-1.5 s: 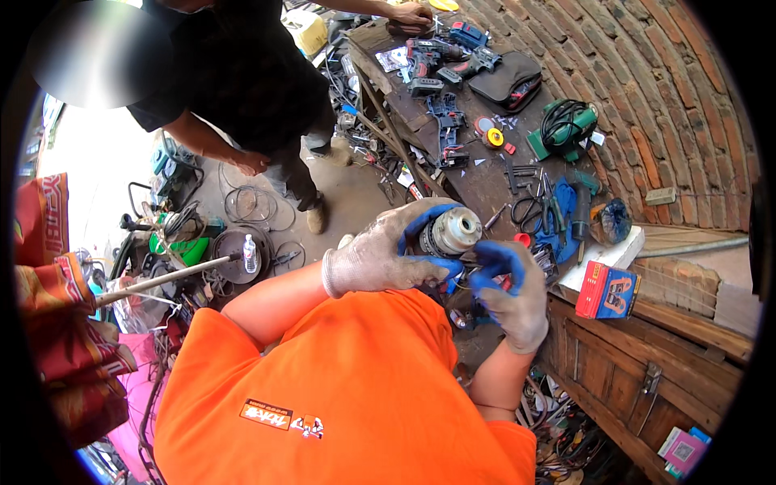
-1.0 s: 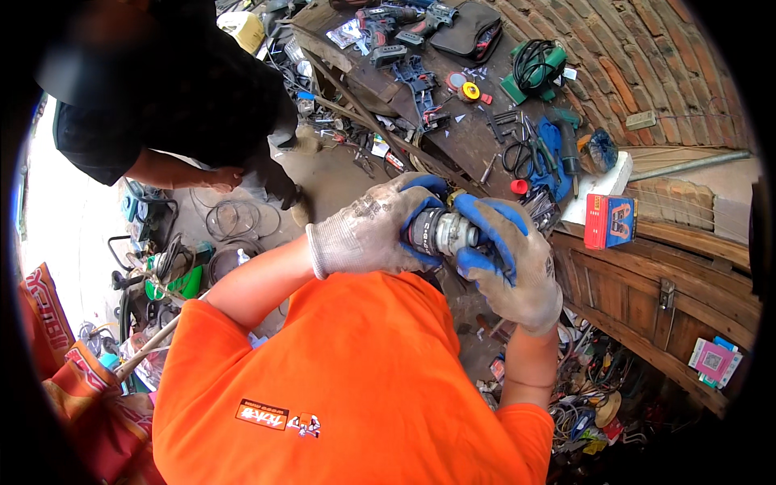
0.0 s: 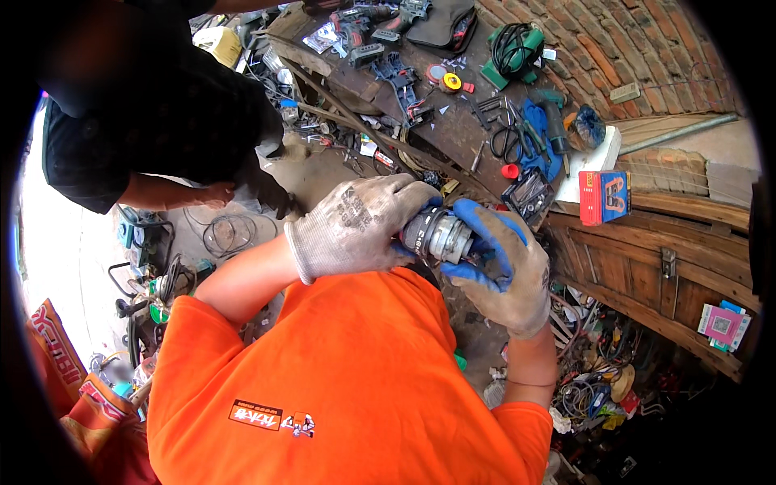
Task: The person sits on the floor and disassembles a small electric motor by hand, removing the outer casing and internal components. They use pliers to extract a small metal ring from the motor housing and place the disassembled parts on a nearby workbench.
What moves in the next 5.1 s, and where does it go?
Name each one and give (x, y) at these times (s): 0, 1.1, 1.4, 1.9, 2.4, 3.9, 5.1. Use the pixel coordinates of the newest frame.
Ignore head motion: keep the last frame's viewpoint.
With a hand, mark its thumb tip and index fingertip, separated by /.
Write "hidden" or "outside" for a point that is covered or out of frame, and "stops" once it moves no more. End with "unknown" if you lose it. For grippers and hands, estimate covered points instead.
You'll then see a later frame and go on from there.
black cylindrical motor gearbox housing with red ring: (421, 230) (431, 228) (427, 229) (421, 231) (414, 239) (401, 239) (406, 235)
round silver metal end cap with gears: (452, 239) (467, 245) (473, 248) (467, 245) (452, 254) (436, 259) (445, 252)
left hand: (412, 252)/(434, 200) (417, 260)/(447, 194) (412, 273)/(437, 193) (406, 272)/(426, 205) (415, 289)/(434, 207) (400, 285)/(425, 216) (408, 288)/(427, 210)
right hand: (451, 271)/(466, 206) (453, 273)/(481, 212) (456, 274)/(483, 218) (452, 275)/(473, 217) (443, 281)/(464, 223) (433, 289)/(453, 228) (424, 287)/(465, 231)

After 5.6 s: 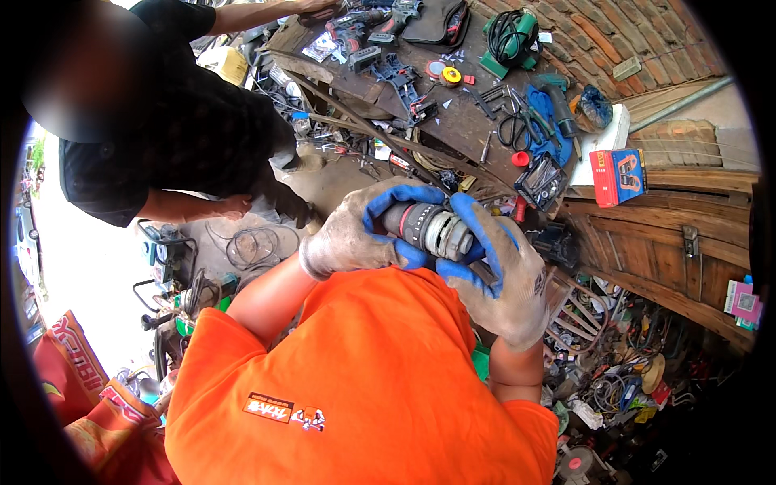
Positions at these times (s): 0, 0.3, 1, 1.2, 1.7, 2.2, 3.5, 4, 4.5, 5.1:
black cylindrical motor gearbox housing with red ring: (410, 222) (413, 220) (415, 219) (419, 218) (423, 216) (428, 219) (428, 216) (431, 216) (431, 216) (423, 218)
round silver metal end cap with gears: (451, 236) (454, 236) (453, 219) (457, 215) (462, 220) (465, 225) (461, 224) (464, 222) (463, 222) (441, 196)
left hand: (417, 272)/(433, 198) (421, 272)/(436, 195) (403, 230)/(444, 204) (409, 222)/(444, 210) (425, 226)/(441, 211) (427, 229)/(443, 213) (431, 219)/(437, 223) (431, 221)/(437, 223) (430, 219)/(444, 213) (422, 191)/(439, 212)
right hand: (440, 271)/(466, 197) (447, 268)/(472, 199) (460, 254)/(469, 180) (463, 248)/(472, 181) (462, 252)/(470, 190) (473, 250)/(475, 191) (471, 247)/(471, 190) (470, 247)/(470, 195) (480, 247)/(472, 198) (451, 203)/(440, 189)

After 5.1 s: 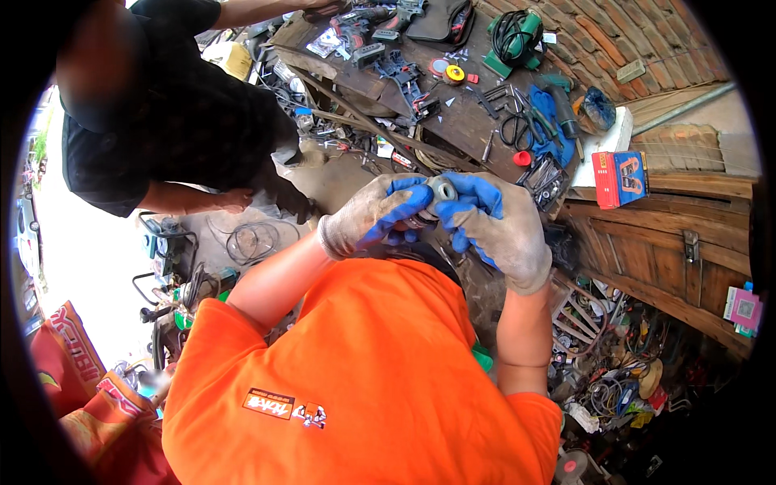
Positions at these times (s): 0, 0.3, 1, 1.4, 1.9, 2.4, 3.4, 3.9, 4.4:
black cylindrical motor gearbox housing with red ring: (423, 213) (408, 215) (407, 227) (420, 220) (426, 220) (430, 223) (435, 221) (443, 220) (443, 231)
round silver metal end cap with gears: (441, 192) (425, 187) (415, 206) (442, 229) (460, 226) (463, 228) (486, 221) (503, 215) (506, 231)
left hand: (422, 186)/(440, 208) (391, 167)/(453, 197) (375, 181)/(440, 223) (409, 248)/(449, 213) (434, 262)/(449, 194) (437, 257)/(454, 193) (450, 270)/(456, 191) (455, 277)/(461, 198) (456, 284)/(464, 201)
right hand: (451, 198)/(441, 185) (456, 186)/(435, 178) (460, 248)/(446, 183) (438, 268)/(459, 188) (461, 258)/(477, 188) (456, 257)/(478, 195) (487, 259)/(486, 182) (529, 244)/(492, 174) (544, 264)/(489, 185)

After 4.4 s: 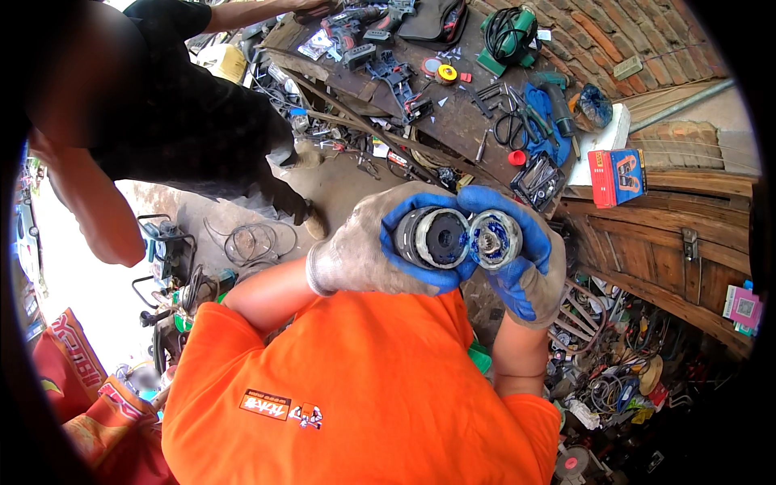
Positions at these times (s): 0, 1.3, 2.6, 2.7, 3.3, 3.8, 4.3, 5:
round silver metal end cap with gears: (493, 239) (497, 248) (477, 251) (477, 251) (474, 241) (477, 240) (489, 242) (493, 242)
left hand: (445, 291)/(453, 207) (443, 302)/(450, 211) (447, 272)/(471, 201) (445, 270)/(471, 202) (435, 265)/(467, 199) (443, 268)/(463, 194) (445, 274)/(468, 197) (443, 281)/(458, 194)
right hand: (531, 275)/(478, 191) (539, 284)/(474, 200) (464, 286)/(497, 210) (463, 287)/(498, 211) (470, 281)/(489, 212) (468, 282)/(487, 201) (477, 278)/(494, 203) (477, 283)/(498, 201)

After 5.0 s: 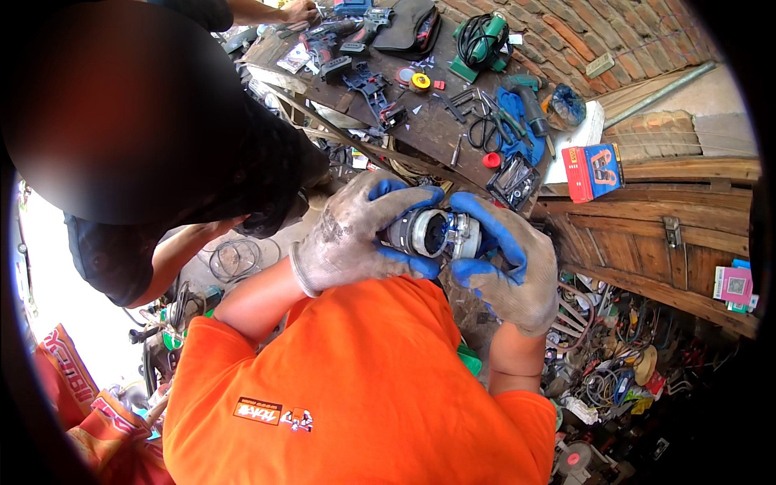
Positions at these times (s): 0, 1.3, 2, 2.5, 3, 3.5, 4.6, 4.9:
black cylindrical motor gearbox housing with red ring: (415, 232) (413, 230) (406, 232) (402, 220) (393, 185) (403, 167) (432, 226) (444, 230)
round silver metal end cap with gears: (463, 235) (463, 223) (470, 210) (475, 145) (442, 121) (449, 119) stops
left hand: (420, 279)/(430, 194) (422, 286)/(434, 193) (401, 297)/(427, 204) (414, 271)/(415, 197) (425, 224)/(400, 161) (433, 198)/(409, 138) (460, 256)/(461, 198) (470, 260)/(475, 204)
right hand: (451, 276)/(468, 197) (453, 275)/(470, 192) (456, 277)/(474, 192) (463, 167)/(466, 147) (432, 134)/(435, 122) (454, 138)/(459, 125) (444, 222)/(419, 195) unknown

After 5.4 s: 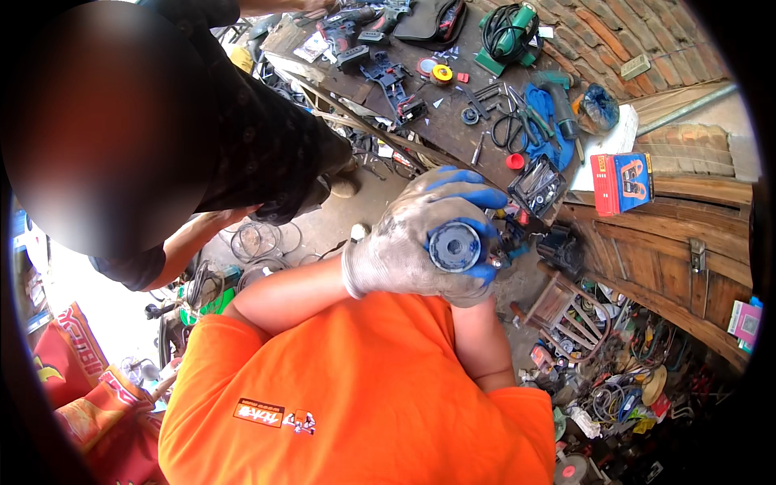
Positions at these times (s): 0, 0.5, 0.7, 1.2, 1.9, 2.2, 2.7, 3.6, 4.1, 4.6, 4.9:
black cylindrical motor gearbox housing with red ring: (455, 246) (454, 231) (463, 236) (455, 254) (453, 252) (447, 241) (444, 224) (426, 249) (413, 263) (408, 267) (402, 274)
left hand: (477, 282)/(490, 232) (482, 266)/(489, 215) (488, 274)/(496, 220) (476, 291)/(491, 254) (473, 289)/(485, 252) (475, 275)/(481, 239) (471, 262)/(470, 221) (451, 283)/(456, 249) (431, 299)/(442, 266) (429, 302)/(437, 270) (420, 311)/(433, 281)

